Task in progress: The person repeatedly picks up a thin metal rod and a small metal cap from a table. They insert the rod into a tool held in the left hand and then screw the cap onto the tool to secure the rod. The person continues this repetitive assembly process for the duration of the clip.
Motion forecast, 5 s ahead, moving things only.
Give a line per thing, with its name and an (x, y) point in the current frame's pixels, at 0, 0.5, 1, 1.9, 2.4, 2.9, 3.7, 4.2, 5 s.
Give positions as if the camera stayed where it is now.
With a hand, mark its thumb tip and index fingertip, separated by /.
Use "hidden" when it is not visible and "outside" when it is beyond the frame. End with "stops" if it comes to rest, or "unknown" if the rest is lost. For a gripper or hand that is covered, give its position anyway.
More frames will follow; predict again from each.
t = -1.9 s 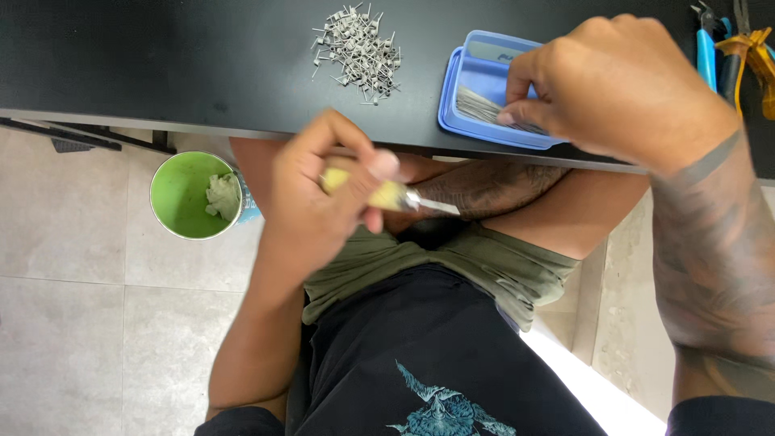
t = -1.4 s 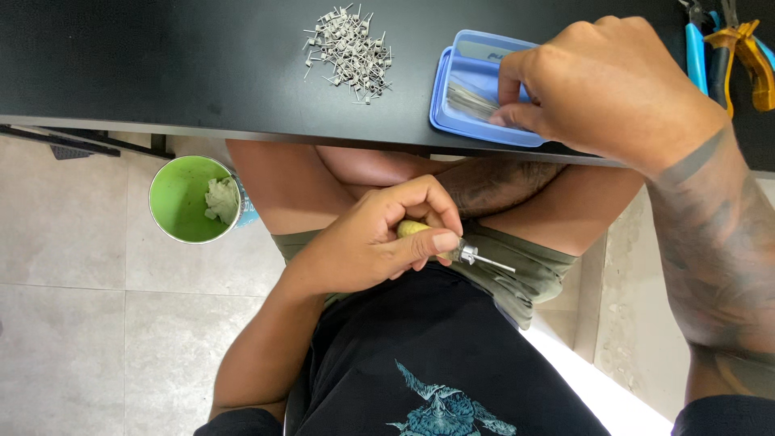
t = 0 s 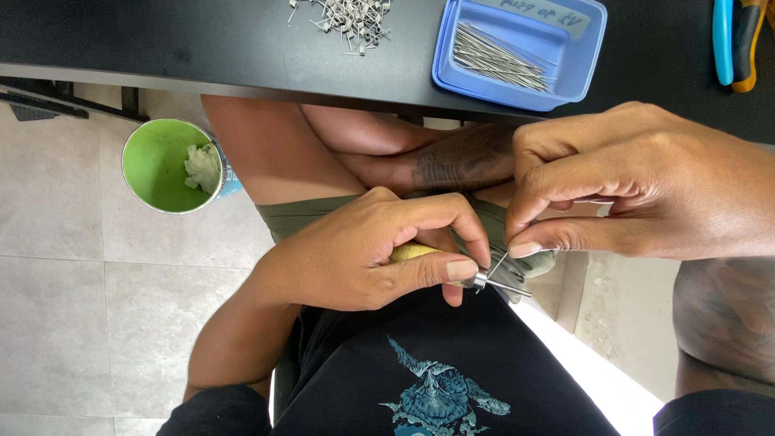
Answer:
yellow-handled winding tool: (451, 270) (458, 288) (433, 202) (462, 197) (480, 191) (479, 187) (483, 189) (448, 172) (305, 96)
cylindrical metal cap: hidden hidden (569, 210) (531, 192) (537, 186) (539, 182) (539, 186) (530, 182) (579, 75)
thin metal rod: (501, 259) (510, 265) (468, 134) (489, 196) (500, 228) (503, 215) (500, 196) (508, 175) (332, 44)
left hand: (472, 269)/(481, 264) (477, 299)/(505, 296) (444, 213)/(467, 197) (486, 206)/(492, 181) (467, 180)/(506, 174) (470, 178)/(507, 168) (475, 182)/(513, 169) (482, 194)/(456, 158) (309, 30)/(275, 61)
right hand: (520, 253)/(509, 238) (527, 262)/(510, 251) (538, 239)/(541, 186) (552, 198)/(555, 196) (572, 195)/(570, 201) (530, 218)/(550, 149) (583, 186)/(571, 212) (543, 186)/(548, 214) (520, 70)/(547, 35)

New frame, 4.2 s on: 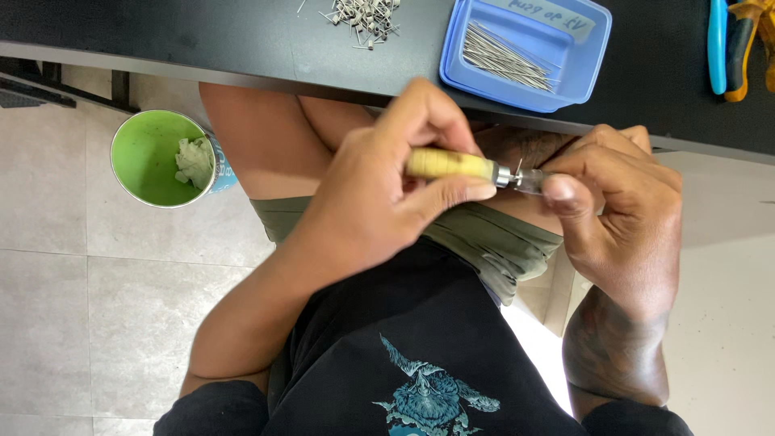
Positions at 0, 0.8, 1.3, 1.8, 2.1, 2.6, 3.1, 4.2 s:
yellow-handled winding tool: (460, 168) (320, 87) (456, 222) (462, 226) (474, 262) (474, 286) (465, 284) (460, 191)
cylindrical metal cap: (538, 182) (587, 78) (615, 19) (644, 30) (628, 79) (597, 172) (601, 175) (538, 192)
thin metal rod: (518, 173) (343, 38) stops
thin metal rod: hidden hidden hidden hidden (532, 257) (529, 275) (542, 272) (490, 149)
left hand: (493, 191)/(469, 154) (327, 20)/(291, 50) (463, 217)/(456, 206) (471, 248)/(486, 220) (490, 251)/(505, 252) (502, 286)/(506, 279) (505, 306)/(532, 316) (483, 206)/(501, 173)
right hand: (553, 185)/(554, 214) (526, 73)/(552, 40) (553, 62)/(569, 64) (575, 73)/(575, 78) (571, 231)/(558, 225) (554, 253)/(538, 242) (563, 259)/(545, 249) (548, 194)/(583, 174)

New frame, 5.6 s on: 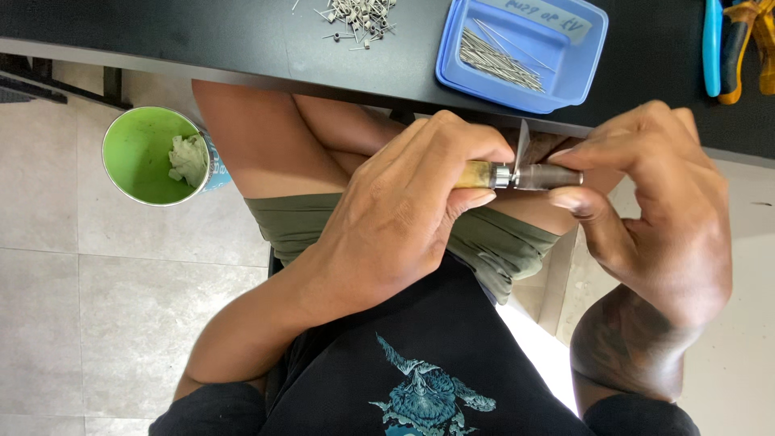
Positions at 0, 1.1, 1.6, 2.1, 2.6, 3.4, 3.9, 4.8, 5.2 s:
yellow-handled winding tool: (477, 174) (468, 166) (305, 26) (360, 115) (453, 215) (458, 253) (456, 260) (461, 244) (445, 195)
cylindrical metal cap: (549, 177) (543, 177) (646, 71) (634, 42) (624, 16) hidden hidden (581, 127) (565, 189)
thin metal rod: (521, 148) (522, 169) hidden hidden hidden hidden hidden hidden hidden
thin metal rod: hidden hidden hidden hidden (530, 52) (510, 250) (512, 240) (526, 183) (478, 125)
left hand: (492, 181)/(507, 167) (491, 179)/(479, 149) outside/(302, 18) (370, 59)/(337, 76) (462, 214)/(467, 200) (480, 255)/(488, 252) (481, 262)/(486, 255) (486, 262)/(512, 261) (463, 202)/(483, 192)
right hand: (539, 191)/(574, 157) (546, 187)/(549, 191) (613, 33)/(594, 5) (526, 69)/(535, 54) (552, 66)/(573, 72) (533, 236)/(532, 232) (512, 251)/(518, 249) (537, 251)/(496, 206) (536, 215)/(560, 164)

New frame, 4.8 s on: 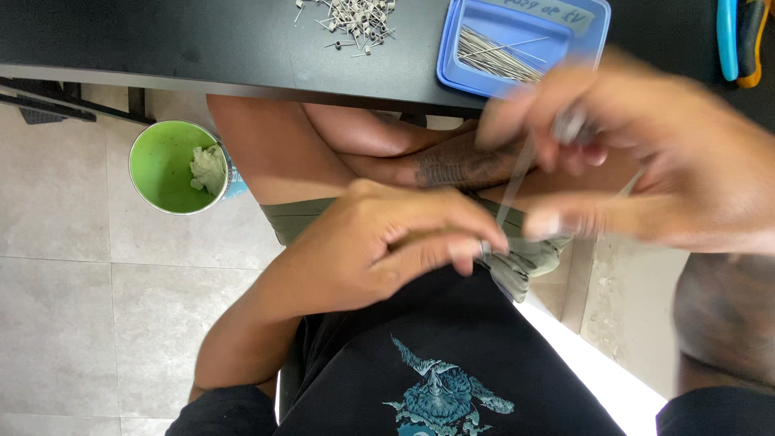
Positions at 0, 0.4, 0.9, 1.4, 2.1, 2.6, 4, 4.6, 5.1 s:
yellow-handled winding tool: (454, 246) (438, 198) (441, 193) (454, 198) (482, 177) (476, 173) (431, 151) (327, 93) (456, 225)
cylindrical metal cap: (573, 126) (562, 188) (527, 192) (544, 201) (536, 173) (534, 168) (534, 160) (577, 81) (611, 19)
thin metal rod: (516, 184) (467, 129) (474, 143) (490, 225) (497, 214) (494, 201) (498, 157) hidden hidden
left hand: (478, 264)/(506, 261) (454, 205)/(476, 194) (465, 210)/(484, 173) (485, 218)/(501, 194) (474, 174)/(506, 163) (464, 168)/(495, 161) (484, 157)/(444, 124) (348, 23)/(310, 61) (463, 209)/(457, 210)
right hand: (534, 251)/(492, 207) (535, 214)/(556, 162) (531, 195)/(563, 183) (550, 219)/(569, 186) (570, 179)/(563, 186) (524, 205)/(545, 140) (531, 183)/(531, 166) (524, 67)/(546, 25) (544, 70)/(561, 58)

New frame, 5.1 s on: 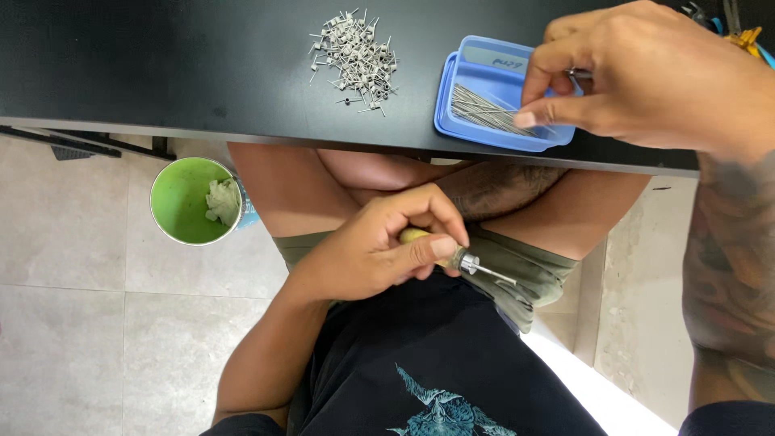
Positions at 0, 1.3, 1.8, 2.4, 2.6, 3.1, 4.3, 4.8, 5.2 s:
yellow-handled winding tool: (448, 254) (451, 293) (436, 231) (447, 226) (462, 224) (479, 220) (461, 211) (465, 209) (425, 187)
cylindrical metal cap: (579, 75) hidden (555, 229) (525, 220) (531, 215) (529, 213) (536, 204) (531, 201) (523, 198)
thin metal rod: hidden (517, 260) (462, 174) (491, 225) (501, 241) (497, 253) (501, 194) (495, 216) (486, 191)
left hand: (453, 241)/(450, 241) (478, 310)/(505, 304) (451, 239)/(472, 223) (469, 239)/(482, 209) (476, 233)/(488, 207) (470, 209)/(495, 202) (467, 215)/(482, 206) (470, 212)/(487, 199) (466, 186)/(432, 163)
right hand: (525, 117)/(540, 107) (512, 280)/(516, 285) (540, 255)/(542, 197) (532, 229)/(554, 197) (536, 230)/(549, 208) (551, 216)/(551, 217) (538, 219)/(561, 185) (511, 216)/(536, 186) (519, 213)/(523, 190)

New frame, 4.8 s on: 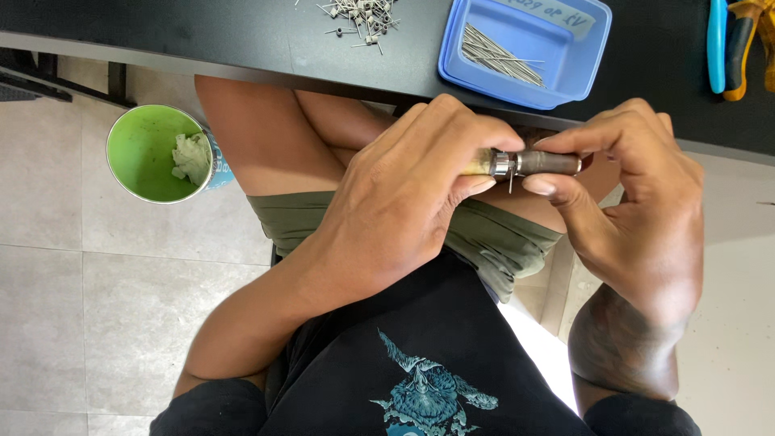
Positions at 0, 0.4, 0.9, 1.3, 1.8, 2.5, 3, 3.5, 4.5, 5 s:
yellow-handled winding tool: (484, 163) (436, 135) (285, 22) (423, 184) (465, 238) (466, 273) (442, 193) (443, 190) (488, 177) (489, 175)
cylindrical metal cap: (549, 163) (540, 159) hidden hidden hidden hidden (576, 201) (525, 191) (540, 174) (545, 171)
thin metal rod: (511, 177) (503, 147) hidden hidden hidden hidden hidden hidden hidden hidden
thin metal rod: hidden hidden hidden hidden (534, 212) (532, 243) (479, 125) (473, 143) (512, 205) (517, 160)
left hand: (493, 166)/(510, 154) (488, 135)/(446, 107) outside (437, 146)/(412, 146) (476, 248)/(499, 232) (490, 293)/(499, 281) (460, 207)/(483, 190) (469, 205)/(488, 172) (472, 167)/(512, 164) (467, 171)/(511, 154)
right hand: (524, 179)/(555, 147) (535, 175)/(539, 151) (548, 42)/(544, 31) (533, 75)/(551, 64) (578, 192)/(568, 185) (540, 250)/(529, 246) (552, 237)/(552, 179) (515, 213)/(566, 178) (556, 203)/(545, 172) (524, 206)/(566, 138)

